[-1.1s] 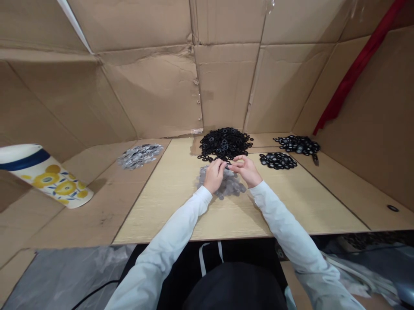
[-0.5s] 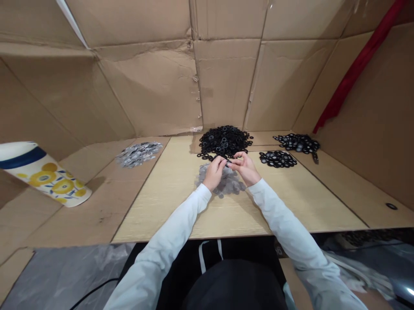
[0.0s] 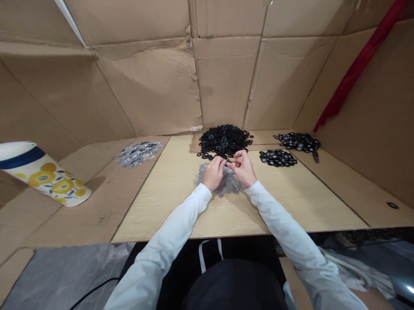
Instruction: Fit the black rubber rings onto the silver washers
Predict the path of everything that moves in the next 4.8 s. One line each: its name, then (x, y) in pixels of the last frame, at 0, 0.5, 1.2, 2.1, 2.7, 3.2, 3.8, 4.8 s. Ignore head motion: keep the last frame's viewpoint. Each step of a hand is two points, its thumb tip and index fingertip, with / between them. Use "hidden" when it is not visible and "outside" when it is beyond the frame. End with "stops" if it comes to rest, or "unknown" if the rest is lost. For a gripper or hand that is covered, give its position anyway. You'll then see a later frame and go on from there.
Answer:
right hand: (227, 163)/(235, 157) (227, 164)/(236, 157) (226, 162)/(227, 162) (228, 162)/(228, 161) (226, 168)/(227, 169) (227, 163)/(227, 165) (226, 168)/(224, 169) (227, 169)/(225, 170)

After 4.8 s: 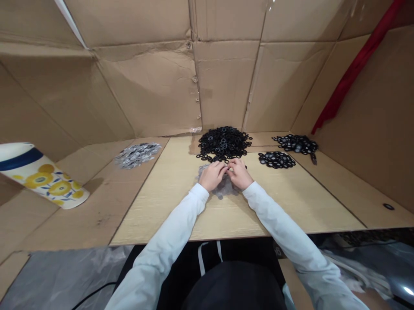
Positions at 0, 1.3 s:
black rubber ring with silver washer: (227, 167) (244, 167)
left hand: (227, 168)/(226, 171) (216, 167)/(215, 156)
right hand: (226, 170)/(225, 172) (244, 161)/(244, 161)

